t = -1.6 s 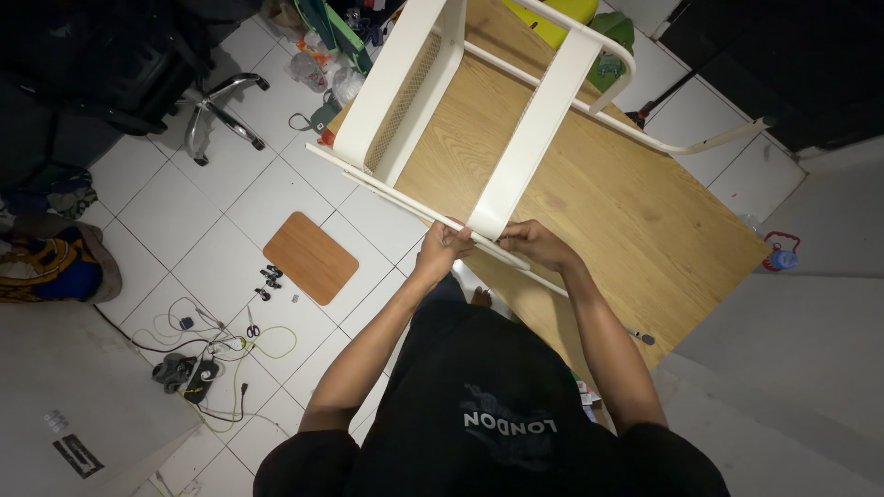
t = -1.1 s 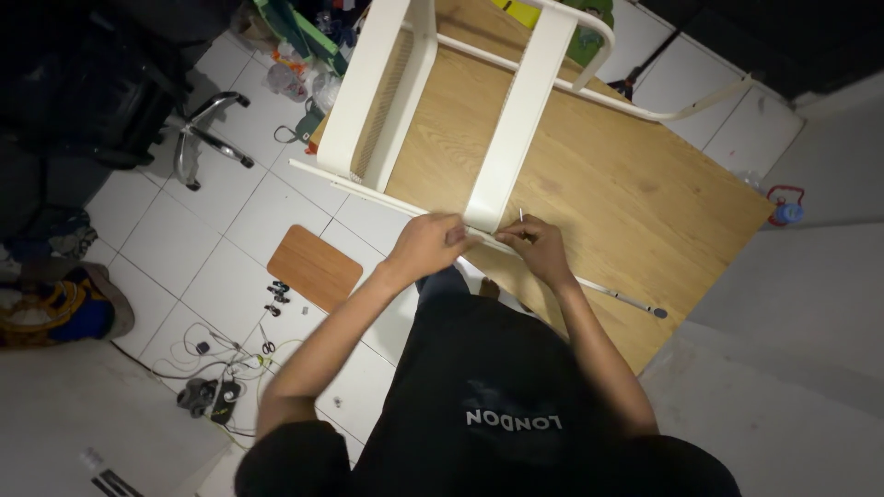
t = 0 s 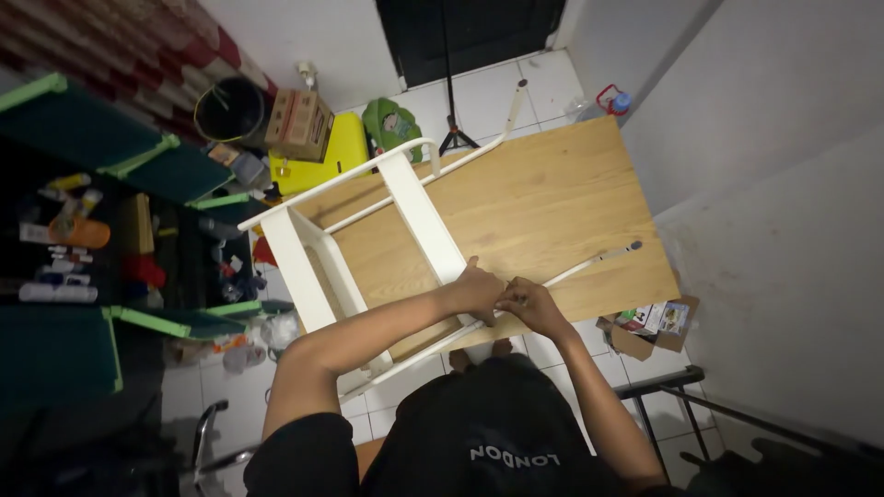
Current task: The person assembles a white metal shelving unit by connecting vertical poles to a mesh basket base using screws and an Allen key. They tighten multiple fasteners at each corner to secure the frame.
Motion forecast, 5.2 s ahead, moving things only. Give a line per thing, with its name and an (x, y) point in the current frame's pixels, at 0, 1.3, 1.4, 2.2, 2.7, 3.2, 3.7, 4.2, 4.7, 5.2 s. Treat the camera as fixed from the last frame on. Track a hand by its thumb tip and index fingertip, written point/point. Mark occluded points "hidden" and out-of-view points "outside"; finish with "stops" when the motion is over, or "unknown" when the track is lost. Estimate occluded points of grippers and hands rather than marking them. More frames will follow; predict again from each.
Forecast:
white metal shelving frame with baskets: (387, 255) (368, 247) (367, 242) (367, 236) (366, 245) (369, 252) (371, 254) (375, 260) (377, 237) (377, 231)
Allen key: hidden hidden hidden hidden hidden hidden hidden hidden (530, 283) (502, 305)
left hand: (486, 323)/(489, 308) (477, 300)/(484, 282) (474, 300)/(480, 286) (468, 298)/(488, 289) (463, 313)/(474, 292) (472, 313)/(488, 276) (479, 307)/(482, 284) (487, 303)/(490, 285) (490, 280)/(488, 275) (485, 275)/(486, 275)
right hand: (498, 307)/(501, 304) (493, 281)/(494, 276) (492, 281)/(492, 277) (485, 285)/(494, 289) (490, 288)/(482, 290) (492, 289)/(491, 290) (494, 285)/(491, 287) (523, 257)/(513, 255) (526, 287)/(539, 274) (495, 307)/(494, 303)

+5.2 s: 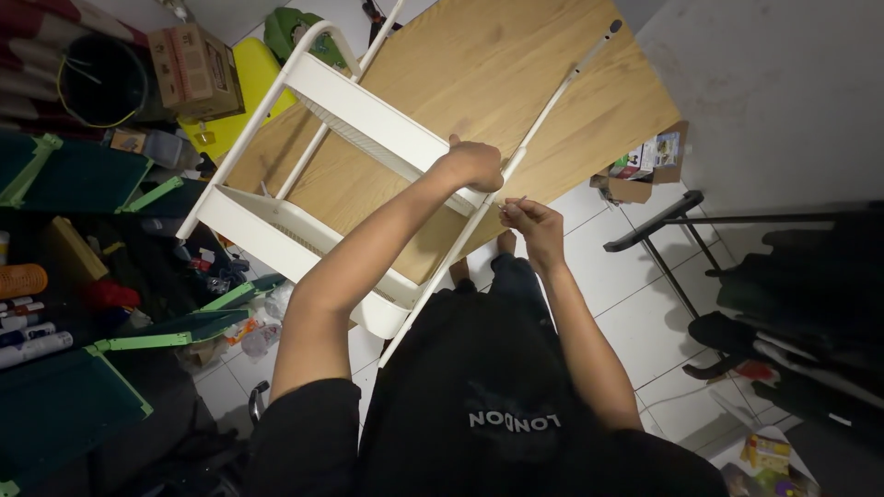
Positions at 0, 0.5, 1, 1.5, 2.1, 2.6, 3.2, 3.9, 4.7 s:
Allen key: (517, 202) (512, 197) (512, 194) (500, 205) (498, 196) (497, 192) (494, 197) (503, 198) (501, 205)
left hand: (486, 179)/(486, 177) (487, 179)/(485, 177) (489, 176)/(487, 172) (488, 174)/(486, 171) (495, 180)/(486, 172) (495, 176)/(489, 172) (495, 178)/(488, 171) (494, 173)/(491, 172) (502, 193)/(485, 181)
right hand: (511, 207)/(507, 204) (506, 203)/(502, 201) (502, 195)/(503, 197) (498, 208)/(496, 204) (503, 189)/(491, 194) (490, 193)/(491, 200) (506, 190)/(491, 201) (498, 200)/(503, 198) (501, 204)/(491, 209)

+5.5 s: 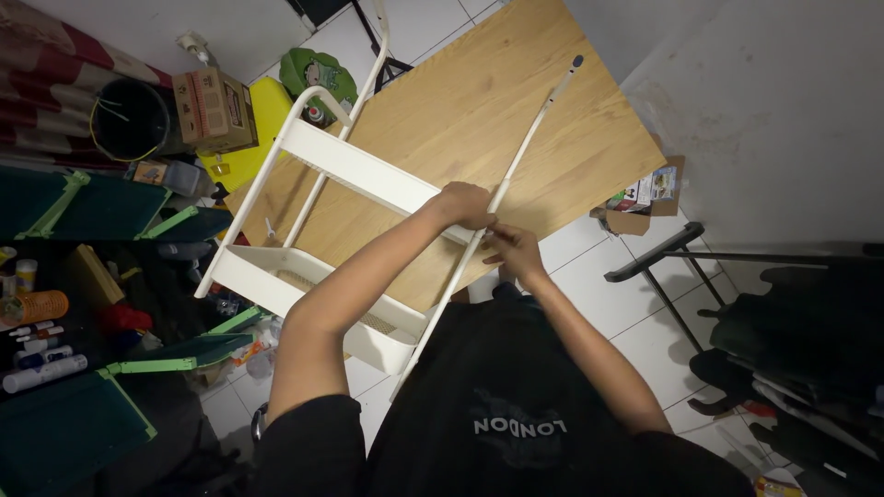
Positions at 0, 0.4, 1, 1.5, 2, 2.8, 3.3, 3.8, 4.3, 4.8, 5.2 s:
Allen key: (493, 233) (492, 237) (486, 250) (486, 250) (488, 245) (486, 249) stops
right hand: (490, 235)/(485, 230) (490, 238)/(486, 230) (495, 238)/(486, 251) (494, 243)/(485, 254) (492, 246)/(485, 240) (486, 255)/(485, 247) (488, 255)/(485, 246) (489, 249)/(486, 244) (491, 242)/(483, 243) (482, 257)/(484, 247) (488, 258)/(491, 250)

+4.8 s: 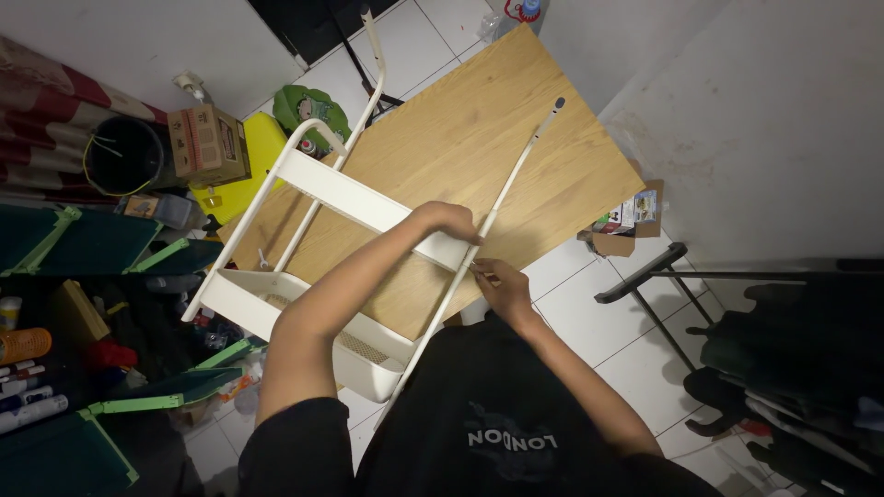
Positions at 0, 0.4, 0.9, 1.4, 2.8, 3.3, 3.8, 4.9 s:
white metal shelving frame with baskets: (331, 260) (331, 259) (334, 260) (336, 262) (328, 270) (324, 270) (320, 268) (343, 311)
small silver wrench: hidden hidden (486, 231) (505, 213) (515, 229) stops
left hand: (480, 245)/(464, 238) (481, 241)/(466, 238) (486, 243)/(474, 245) (474, 249)/(467, 254) (449, 270)/(442, 273) (447, 270)/(442, 275) (450, 267)/(447, 273) (496, 282)/(489, 280)
right hand: (476, 273)/(477, 264) (482, 274)/(484, 266) (492, 234)/(492, 228) (504, 211)/(502, 219) (467, 278)/(467, 290) (463, 279)/(464, 289) (462, 278)/(462, 283) (466, 252)/(462, 257)

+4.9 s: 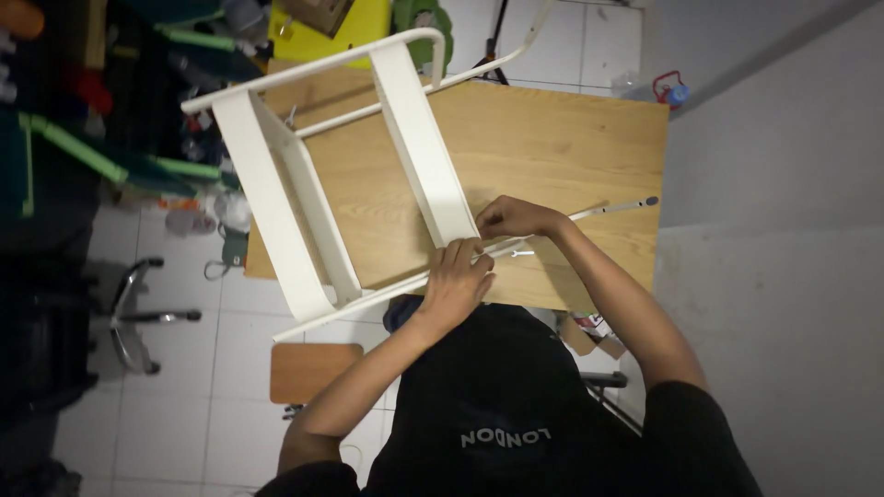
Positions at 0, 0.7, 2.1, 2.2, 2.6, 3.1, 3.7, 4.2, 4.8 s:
white metal shelving frame with baskets: (359, 186) (387, 193) (376, 197) (377, 198) (379, 195) (382, 192) (382, 182) stops
Allen key: hidden hidden hidden hidden hidden hidden (488, 288) (520, 247) (553, 212)
small silver screw: hidden hidden hidden hidden hidden hidden (500, 272) (542, 232) (574, 199)
left hand: (489, 274)/(486, 268) (482, 264)/(489, 269) (485, 273)/(490, 274) (485, 273)/(492, 275) (486, 272)/(493, 273) (489, 272)/(495, 273) (496, 281)/(504, 280) (542, 236)/(543, 235) (576, 210)/(578, 192)
right hand: (484, 235)/(476, 236) (487, 250)/(470, 237) (491, 250)/(465, 240) (484, 252)/(460, 229) (494, 250)/(482, 249) (495, 252)/(488, 255) (526, 220)/(521, 224) (547, 222)/(545, 226) (593, 177)/(585, 185)

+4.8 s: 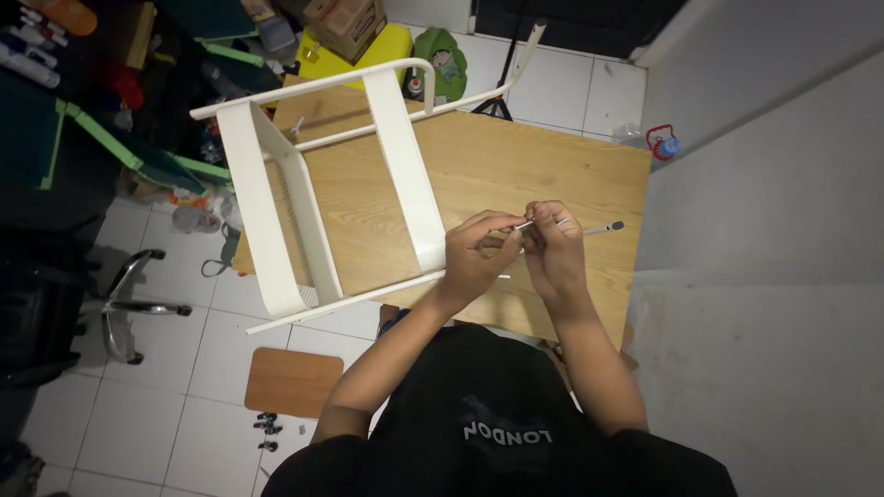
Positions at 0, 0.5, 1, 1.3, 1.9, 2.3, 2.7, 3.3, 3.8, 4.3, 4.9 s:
Allen key: (497, 235) (506, 228) (490, 230) (486, 227) (491, 235) (488, 240) (489, 237) (483, 232) (478, 231) (465, 197) hidden
small silver screw: (522, 225) (530, 224) (511, 233) (504, 231) (511, 240) (513, 247) (512, 244) (510, 241) (502, 238) (486, 205) (550, 193)
left hand: (518, 235)/(522, 219) (520, 234)/(527, 217) (500, 233)/(514, 224) (492, 233)/(510, 225) (499, 242)/(517, 235) (498, 248)/(517, 241) (498, 246)/(515, 235) (494, 239)/(509, 230) (487, 239)/(504, 232) (472, 204)/(488, 196) (513, 205)/(528, 188)
right hand: (545, 207)/(539, 214) (538, 228)/(544, 219) (523, 235)/(525, 225) (519, 233)/(520, 227) (529, 244)/(529, 240) (522, 249)/(533, 248) (522, 249)/(525, 258) (530, 242)/(517, 262) (520, 243)/(516, 258) (494, 210)/(495, 217) (551, 195)/(553, 195)

